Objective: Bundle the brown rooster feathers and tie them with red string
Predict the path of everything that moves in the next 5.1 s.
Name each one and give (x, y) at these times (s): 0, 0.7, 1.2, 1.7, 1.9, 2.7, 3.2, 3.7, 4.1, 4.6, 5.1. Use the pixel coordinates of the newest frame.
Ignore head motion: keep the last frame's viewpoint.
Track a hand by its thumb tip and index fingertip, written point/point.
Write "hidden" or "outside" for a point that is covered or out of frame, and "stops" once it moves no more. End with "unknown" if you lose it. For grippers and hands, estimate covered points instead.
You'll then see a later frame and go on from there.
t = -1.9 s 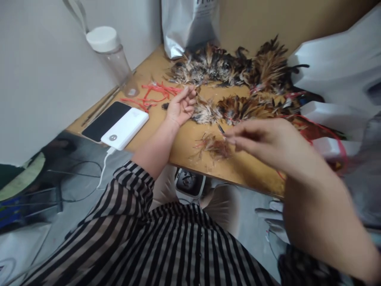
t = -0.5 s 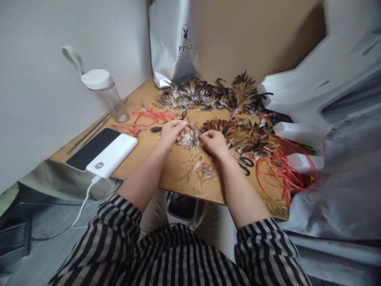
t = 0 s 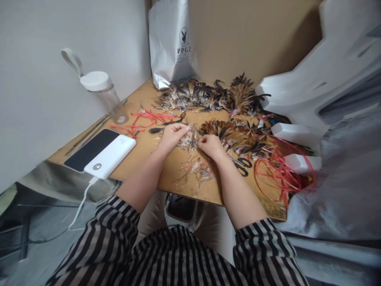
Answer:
small bunch of brown rooster feathers: (186, 125) (189, 130) (186, 125) (190, 132) (191, 133) (194, 135) (187, 125) (182, 119) (181, 119) (189, 124) (189, 125)
left hand: (190, 128)/(190, 131) (193, 132)/(193, 134) (190, 128)/(190, 131) (193, 134)/(191, 133) (193, 135)/(192, 135) (195, 140)/(195, 141) (189, 131)/(189, 130) (182, 124)/(183, 122) (181, 123)/(181, 121) (192, 130)/(191, 129) (193, 131)/(190, 132)
right hand: (198, 143)/(199, 145) (196, 137)/(196, 137) (199, 137)/(199, 138) (199, 141)/(198, 141) (199, 141)/(199, 141) (201, 133)/(200, 134) (211, 123)/(211, 123) (196, 133)/(196, 135) (197, 131)/(198, 134) (195, 129)/(194, 131) (194, 132)/(192, 133)

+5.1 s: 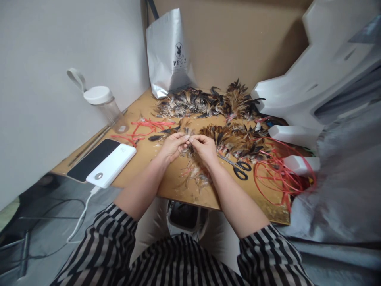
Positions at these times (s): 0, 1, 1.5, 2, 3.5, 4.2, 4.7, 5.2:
right hand: (191, 139)/(189, 139) (190, 140)/(188, 142) (191, 139)/(191, 141) (192, 138)/(191, 141) (196, 151)/(197, 153) (198, 138)/(199, 139) (195, 137)/(194, 138) (194, 138)/(195, 135)

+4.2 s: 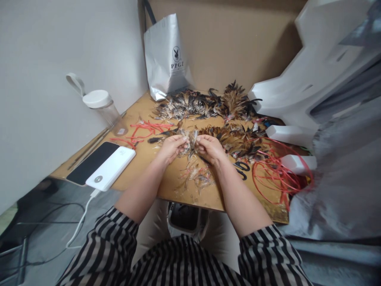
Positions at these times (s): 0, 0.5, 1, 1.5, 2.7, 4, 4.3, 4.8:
right hand: (196, 139)/(197, 141) (193, 139)/(193, 140) (192, 140)/(194, 137) (195, 138)/(198, 135) (194, 138)/(197, 132) (192, 154)/(189, 154) (200, 137)/(202, 138) (200, 137)/(202, 137)

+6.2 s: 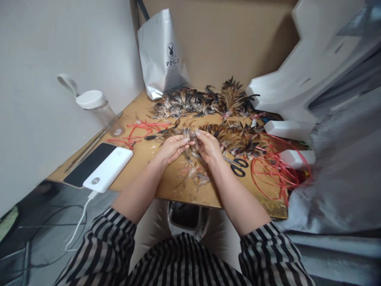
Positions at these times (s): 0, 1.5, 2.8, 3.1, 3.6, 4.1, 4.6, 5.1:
left hand: (189, 141)/(190, 139) (191, 142)/(190, 142) (193, 147)/(191, 149) (193, 148)/(191, 148) (193, 147)/(191, 147) (193, 149)/(192, 149) (189, 141)/(187, 141) (189, 142)/(188, 141)
right hand: (196, 133)/(197, 131) (195, 147)/(194, 148) (195, 148)/(195, 150) (195, 147)/(195, 148) (195, 144)/(196, 144) (196, 144)/(196, 145) (200, 133)/(201, 133) (195, 143)/(195, 138)

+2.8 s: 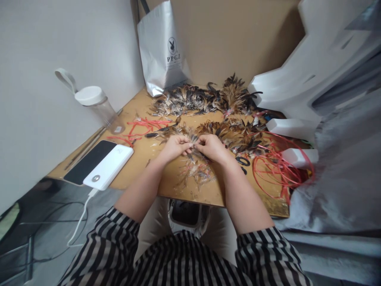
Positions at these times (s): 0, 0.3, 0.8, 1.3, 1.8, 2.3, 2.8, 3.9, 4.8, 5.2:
small bunch of brown rooster feathers: (191, 137) (191, 138) (191, 137) (191, 138) (189, 133) (189, 134) (191, 136) (188, 134) (182, 128) (177, 130)
left hand: (195, 145)/(193, 147) (195, 146)/(192, 146) (194, 145)/(192, 145) (195, 147)/(193, 147) (190, 139)/(188, 139) (190, 140)/(190, 139) (192, 143)/(191, 142) (192, 142)/(193, 142) (185, 135)/(185, 136) (181, 138)/(181, 138)
right hand: (196, 146)/(197, 148) (197, 145)/(196, 146) (197, 141)/(197, 142) (198, 142)/(197, 143) (202, 131)/(203, 130) (196, 141)/(196, 136) (195, 143)/(194, 136) (191, 136)/(195, 139) (198, 159)/(198, 161) (200, 144)/(199, 146)

